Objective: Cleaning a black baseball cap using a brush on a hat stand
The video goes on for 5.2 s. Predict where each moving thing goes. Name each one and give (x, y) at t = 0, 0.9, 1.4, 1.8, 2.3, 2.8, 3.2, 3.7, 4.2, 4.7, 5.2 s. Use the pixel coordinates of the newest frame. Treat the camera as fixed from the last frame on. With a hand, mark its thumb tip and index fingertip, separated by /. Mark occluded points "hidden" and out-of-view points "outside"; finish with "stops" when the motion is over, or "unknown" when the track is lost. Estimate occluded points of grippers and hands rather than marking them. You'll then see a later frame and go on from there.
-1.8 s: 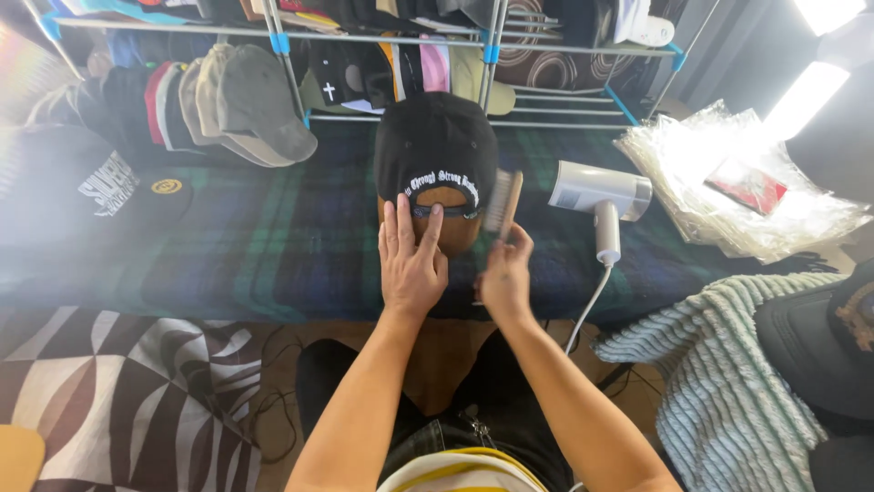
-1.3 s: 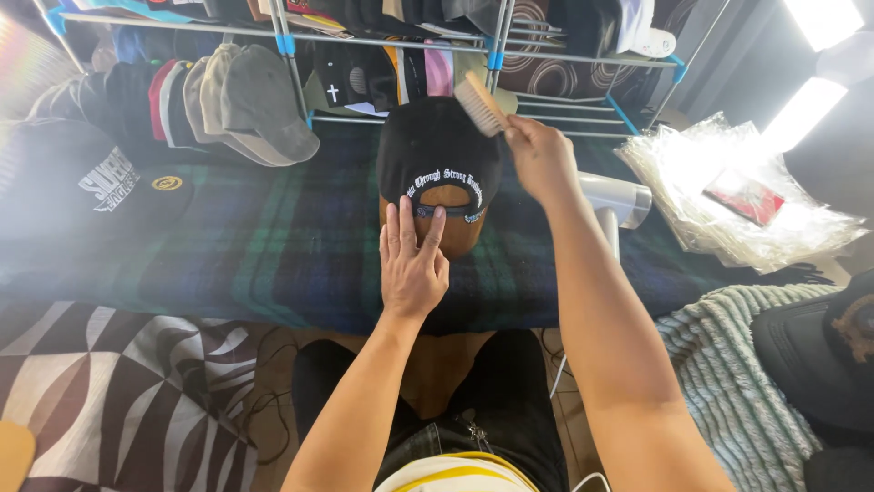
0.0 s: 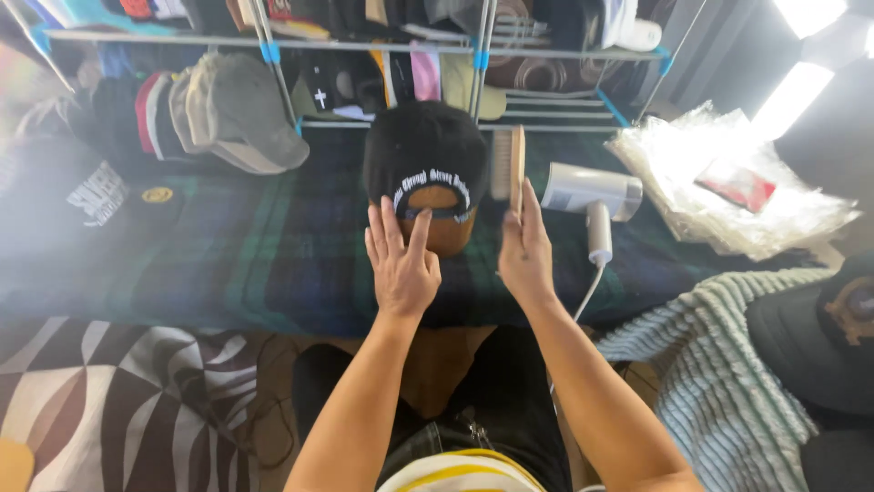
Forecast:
wooden cleaning brush: (513, 178) (497, 180) (506, 199) (529, 157) (377, 130) (442, 179) (421, 127) (437, 148) (384, 190) (385, 196) (378, 189)
left hand: (418, 252)/(424, 215) (414, 256)/(424, 217) (414, 254)/(425, 216) (415, 252)/(422, 216) (385, 167)/(389, 172) (422, 190)/(424, 181) (406, 136)/(405, 136) (422, 159)/(416, 151) (395, 219)/(364, 195) (390, 227)/(362, 203) (390, 218)/(356, 194)
right hand: (506, 223)/(519, 191) (501, 176)/(500, 174) (518, 204)/(508, 187) (528, 194)/(533, 176) (462, 193)/(461, 175) (480, 147)/(474, 130) (480, 151)/(487, 128) (482, 162)/(484, 135) (442, 138)/(444, 120) (449, 134)/(459, 111) (441, 138)/(455, 114)

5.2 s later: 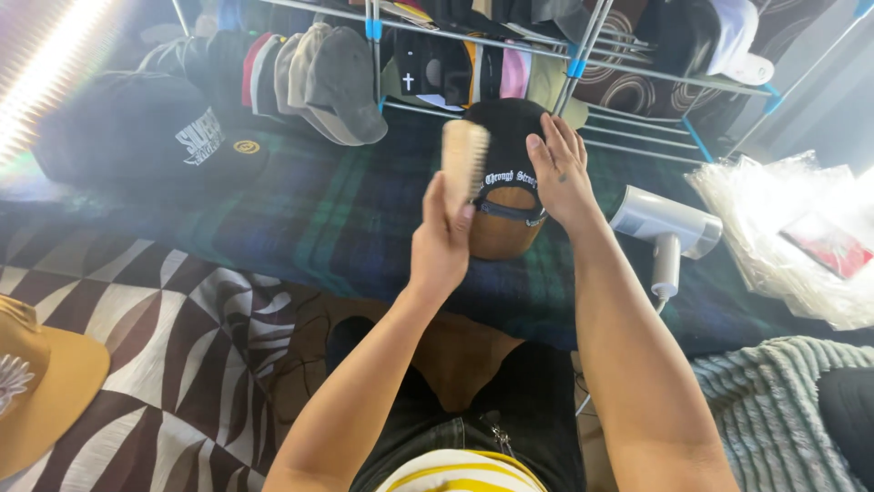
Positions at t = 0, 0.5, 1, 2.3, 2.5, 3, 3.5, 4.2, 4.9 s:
wooden cleaning brush: (460, 175) (478, 184) (453, 174) (408, 173) (486, 106) (444, 138) (516, 108) (464, 122) (462, 169)
left hand: (467, 205)/(437, 176) (483, 218)/(455, 183) (458, 198)/(435, 165) (407, 169)/(396, 172) (462, 128)/(460, 110) (439, 176)/(424, 151) (493, 120)/(500, 105) (442, 150)/(438, 139) (465, 213)/(446, 182)
right hand: (532, 138)/(548, 117) (533, 139)/(550, 118) (536, 142)/(551, 119) (531, 144)/(561, 123) stops

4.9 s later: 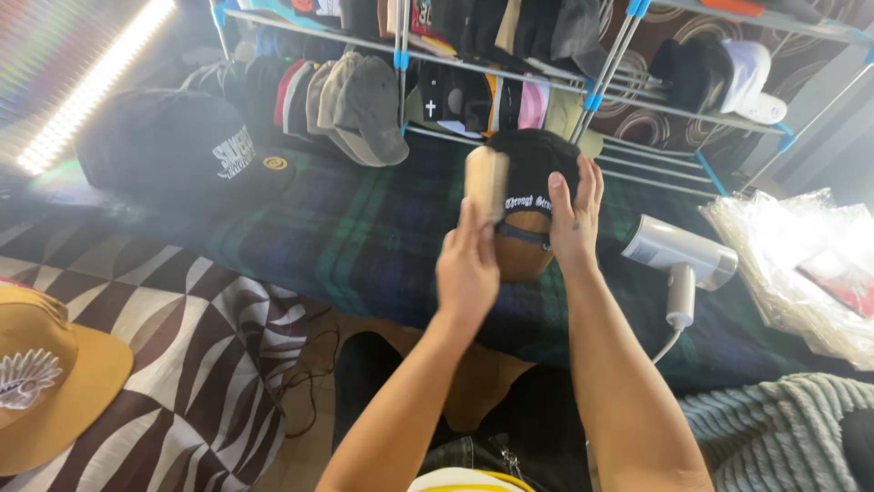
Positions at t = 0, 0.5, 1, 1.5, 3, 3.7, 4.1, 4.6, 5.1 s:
wooden cleaning brush: (482, 194) (528, 152) (443, 191) (446, 218) (468, 220) (525, 159) (645, 240) (636, 232) (591, 224)
left hand: (484, 236)/(466, 206) (504, 183)/(511, 151) (435, 196)/(434, 197) (439, 232)/(430, 208) (500, 278)/(497, 266) (504, 268)/(501, 221) (501, 270)/(515, 232) stops
right hand: (552, 180)/(580, 159) (553, 177)/(580, 156) (553, 177)/(580, 156) (552, 183)/(581, 159) (505, 248)/(500, 214) (532, 210)/(538, 184) (653, 266)/(660, 253) (626, 263)/(632, 250) (585, 278)/(602, 257)

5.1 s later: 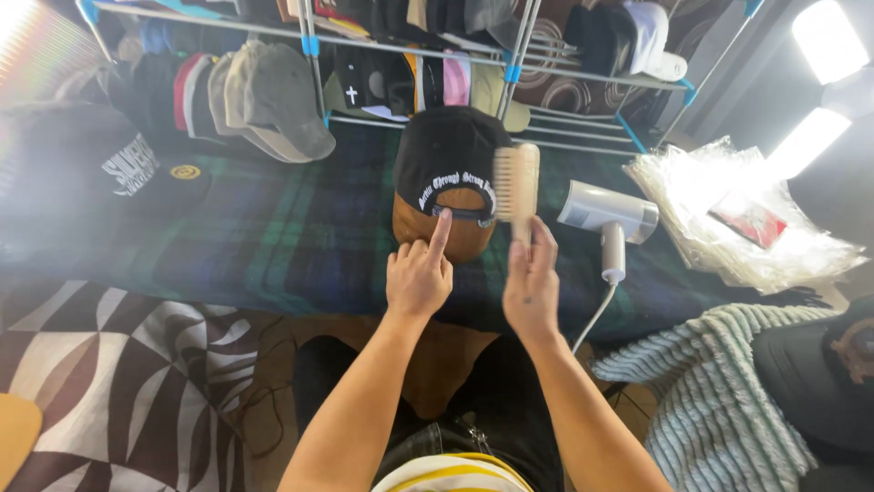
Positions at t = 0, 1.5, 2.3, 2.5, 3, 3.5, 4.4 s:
wooden cleaning brush: (520, 195) (523, 190) (539, 186) (527, 192) (526, 212) (484, 119) (518, 198)
right hand: (521, 248)/(535, 225) (536, 192)/(533, 186) (548, 205)/(545, 197) (535, 219)/(534, 209) (522, 248)/(534, 229) (514, 139)/(513, 127) (526, 201)/(522, 203)

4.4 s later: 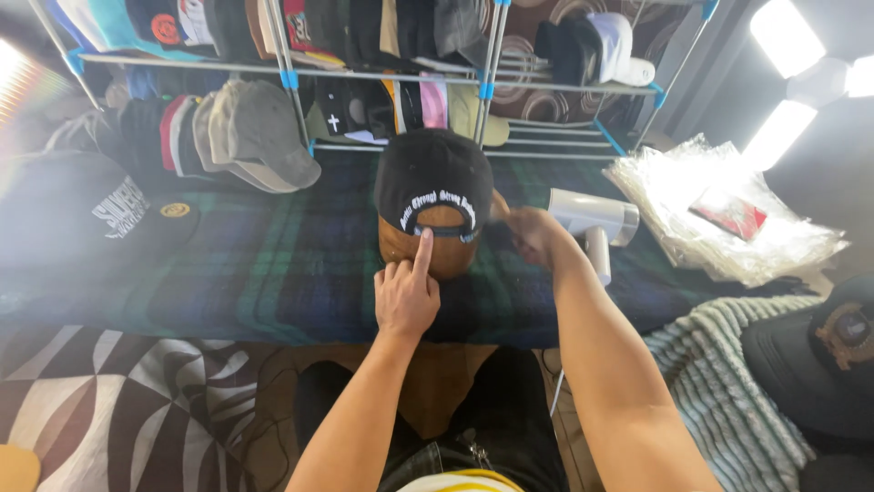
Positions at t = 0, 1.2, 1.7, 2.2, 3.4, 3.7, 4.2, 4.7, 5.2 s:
wooden cleaning brush: (501, 209) (454, 150) (509, 144) (507, 210) (439, 185) (403, 201) (367, 240) (386, 128) (389, 149)
left hand: (424, 275)/(430, 233) (424, 272)/(428, 232) (425, 274)/(432, 233) (424, 273)/(429, 232) (419, 273)/(411, 241) (416, 228)/(411, 214) (369, 243)/(362, 238) (372, 149)/(372, 154) (376, 179)/(368, 155)
right hand: (508, 211)/(505, 214) (493, 185)/(486, 162) (529, 162)/(520, 161) (514, 241)/(514, 228) (456, 233)/(461, 212) (437, 273)/(429, 247) (499, 215)/(509, 194) (473, 173)/(482, 156) (475, 181)/(483, 159)

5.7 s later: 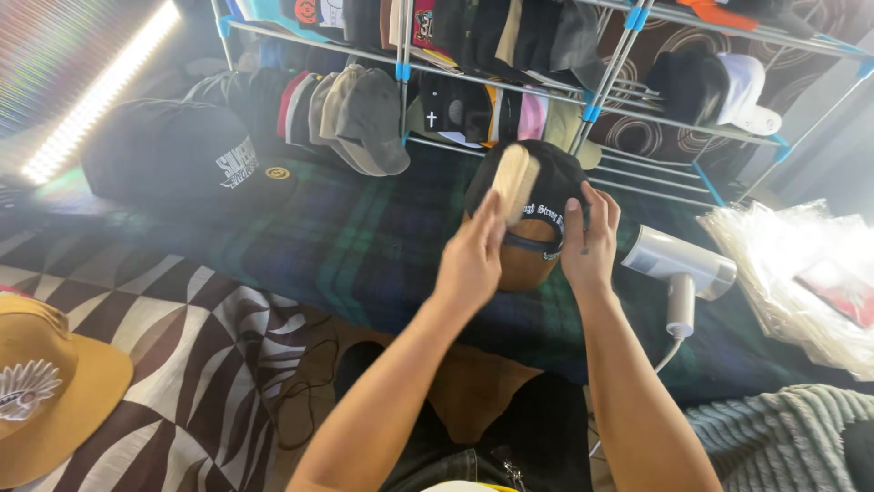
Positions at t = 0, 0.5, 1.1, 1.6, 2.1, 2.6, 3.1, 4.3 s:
wooden cleaning brush: (509, 194) (538, 130) (464, 171) (435, 211) (444, 198) (477, 197) (628, 209) (607, 186)
left hand: (488, 225)/(478, 189) (516, 133)/(524, 126) (455, 191)/(452, 179) (441, 234)/(436, 202) (437, 198)/(432, 204) (485, 227)/(468, 210) (493, 246)/(466, 205) (495, 255)/(490, 221)
right hand: (570, 204)/(583, 183) (520, 204)/(538, 176) (518, 214)/(534, 180) (519, 218)/(537, 181) (520, 215)/(538, 179) (504, 261)/(511, 222) (635, 210)/(633, 212) (626, 218)/(616, 216)

